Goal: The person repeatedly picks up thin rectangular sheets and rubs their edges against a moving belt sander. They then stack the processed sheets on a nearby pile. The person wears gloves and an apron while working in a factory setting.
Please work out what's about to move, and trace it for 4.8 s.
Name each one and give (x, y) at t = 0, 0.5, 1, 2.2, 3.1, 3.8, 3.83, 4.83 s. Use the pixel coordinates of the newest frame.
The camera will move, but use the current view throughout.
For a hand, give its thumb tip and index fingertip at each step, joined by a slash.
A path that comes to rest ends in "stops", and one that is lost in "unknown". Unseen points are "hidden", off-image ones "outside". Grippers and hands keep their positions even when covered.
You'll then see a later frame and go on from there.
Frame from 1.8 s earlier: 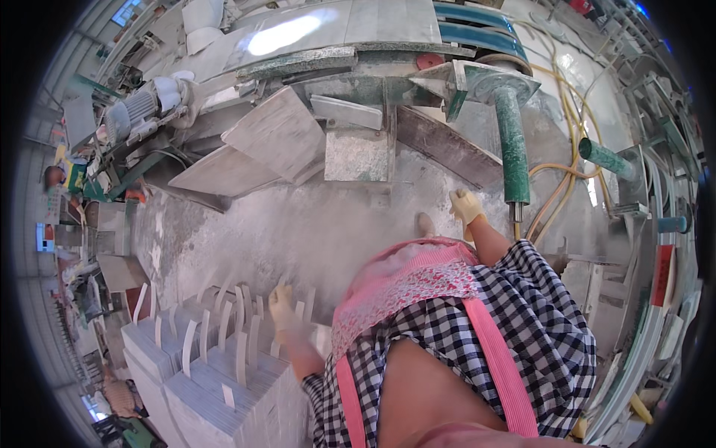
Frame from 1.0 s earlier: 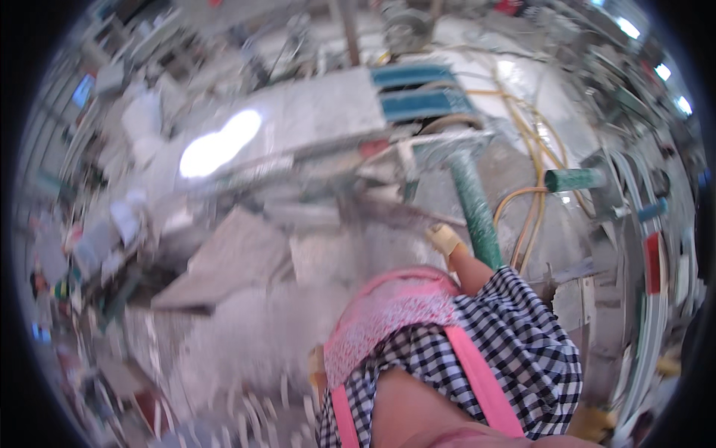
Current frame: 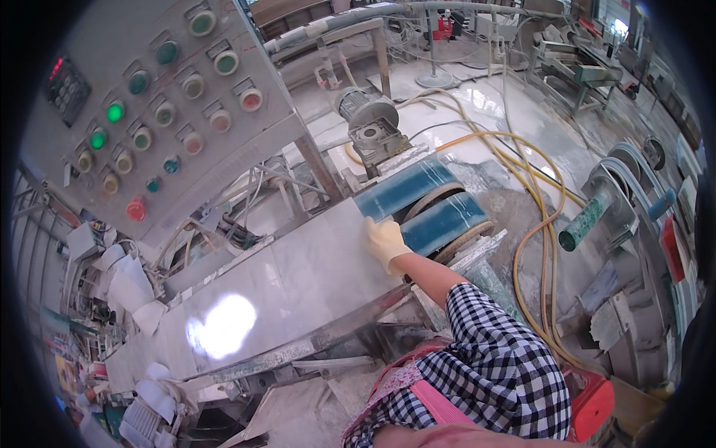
stack of thin grey stone tiles: (365, 244) (371, 245) (360, 237) (358, 225) (351, 228) (343, 231) (344, 231) (328, 239)
left hand: (347, 394)/(353, 396) (341, 395)/(345, 396) (319, 397)/(324, 394) (356, 253)/(324, 236) (316, 251)/(316, 246) (342, 259)/(308, 244) (340, 261)/(306, 246) (319, 254)/(322, 248)
right hand: (376, 244)/(375, 233) (369, 233)/(378, 217) (356, 250)/(353, 231) (381, 245)/(374, 236) (373, 247)/(367, 232) (362, 256)/(358, 233) (362, 256)/(359, 233) (338, 259)/(343, 234)

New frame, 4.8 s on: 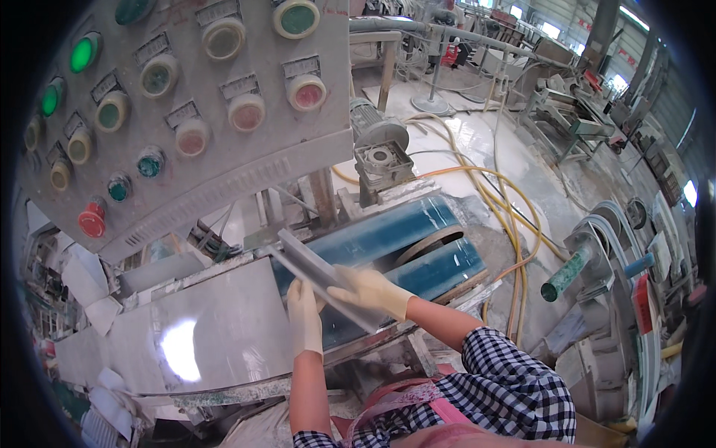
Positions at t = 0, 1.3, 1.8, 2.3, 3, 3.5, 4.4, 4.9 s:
stack of thin grey stone tiles: (324, 272) (325, 266) (326, 266) (329, 268) (333, 267) stops
left hand: (308, 284)/(310, 276) (262, 297)/(256, 291) (308, 282)/(310, 275) (264, 316)/(227, 303) (236, 306)/(232, 306) (318, 279)/(322, 273) (238, 325)/(209, 311) (238, 315)/(233, 307)
right hand: (332, 294)/(337, 265) (337, 284)/(344, 274) (333, 288)/(346, 272) (338, 287)/(350, 272) (342, 286)/(355, 272) (340, 287)/(355, 266) (348, 290)/(362, 268) (348, 287)/(363, 269)

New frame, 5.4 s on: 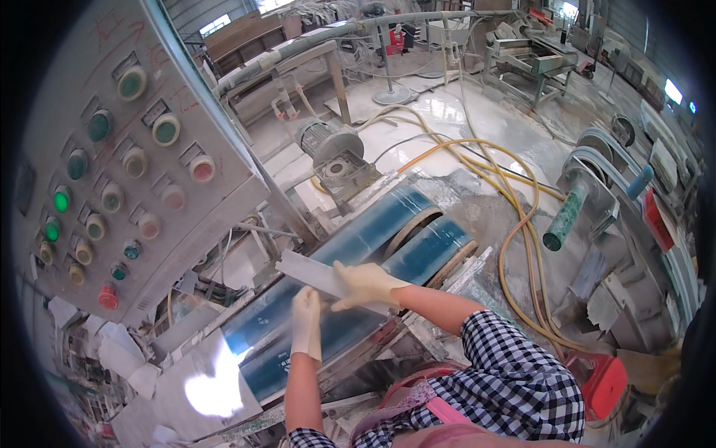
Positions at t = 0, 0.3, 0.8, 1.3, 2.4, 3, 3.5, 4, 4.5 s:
stack of thin grey stone tiles: (322, 280) (322, 276) (329, 318) (344, 323) (348, 315) (347, 310) (346, 307) (407, 340) outside
left hand: (312, 292)/(315, 282) (295, 277)/(303, 248) (323, 342)/(303, 327) (272, 340)/(278, 328) (280, 333)/(286, 321) (316, 344)/(285, 328) (328, 348)/(299, 336) (382, 360)/(366, 343) outside
right hand: (336, 305)/(343, 272) (346, 297)/(346, 276) (363, 318)/(336, 301) (388, 287)/(380, 239) (385, 259)/(372, 252) (398, 265)/(384, 252) (391, 297)/(378, 263) (468, 295)/(465, 288) (400, 435)/(395, 424)

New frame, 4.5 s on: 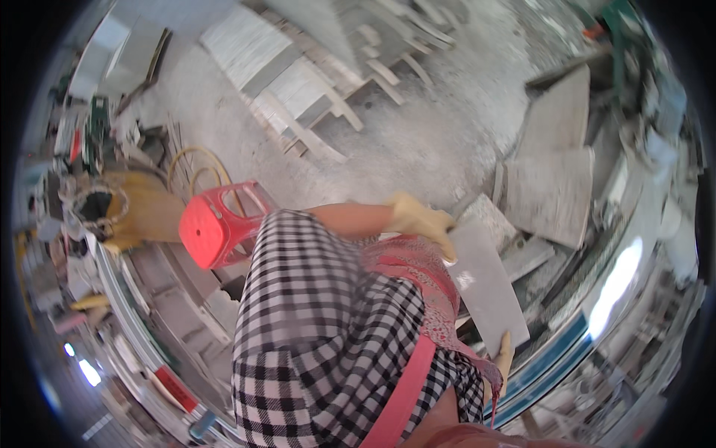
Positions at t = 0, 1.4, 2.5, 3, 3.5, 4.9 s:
stack of thin grey stone tiles: (488, 287) (258, 61) (260, 51) (266, 46) (266, 46) hidden
left hand: (449, 263)/(455, 241) (251, 99)/(249, 99) (247, 95)/(256, 105) (260, 161)/(264, 167) (264, 147)/(265, 152) (495, 62)/(488, 66)
right hand: (504, 337)/(502, 328) (311, 61)/(311, 51) (299, 44)/(307, 47) (432, 133)/(437, 134) (435, 181)/(432, 189) (499, 256)/(492, 259)

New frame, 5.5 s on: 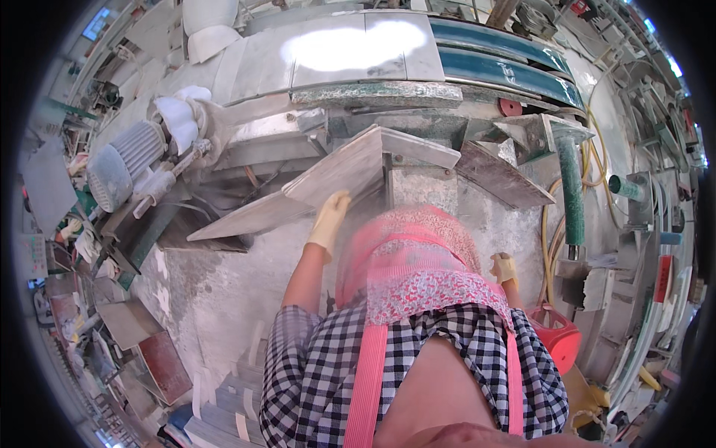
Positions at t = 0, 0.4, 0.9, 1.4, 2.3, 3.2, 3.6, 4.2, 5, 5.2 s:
stack of thin grey stone tiles: (421, 48) (421, 48) (421, 48) (428, 46) (423, 26) (406, 29) (394, 17) (385, 25) (376, 18) (375, 17)
large beige stone slab: (341, 172) (358, 170) (359, 152) hidden hidden hidden hidden hidden hidden hidden
left hand: (346, 199)/(347, 194) (369, 135)/(373, 127) (367, 65)/(363, 58) (381, 64)/(376, 60) (411, 44)/(393, 24) (363, 33)/(368, 34) (389, 37)/(374, 23) (358, 20)/(361, 24) (351, 46)/(342, 39) (349, 42)/(339, 37)
right hand: (492, 258)/(492, 255) (508, 246)/(502, 250) (541, 110)/(533, 114) (437, 46)/(447, 46) (434, 46)/(438, 40) (414, 44)/(415, 37) (399, 45)/(410, 39) (405, 50)/(406, 32) (386, 37)/(393, 28) (386, 36)/(395, 28)

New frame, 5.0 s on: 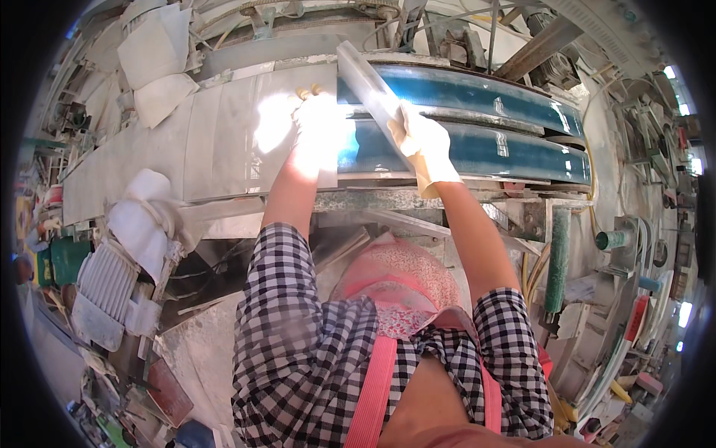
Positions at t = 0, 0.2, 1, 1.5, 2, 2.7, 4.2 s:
stack of thin grey stone tiles: (380, 101) (379, 101) (380, 102) (386, 105) (384, 104) (388, 105) (369, 137)
left hand: (342, 119)/(331, 108) (339, 109)/(327, 101) (293, 111)/(293, 107) (275, 102)/(274, 102) (350, 104)/(354, 100) (246, 113)/(245, 102) (315, 141)/(308, 143)
right hand: (389, 125)/(400, 108) (390, 124)/(402, 111) (395, 113)/(404, 110) (402, 121)/(410, 110) (401, 115)/(415, 102) (424, 104)/(419, 105) (416, 151)/(423, 106)

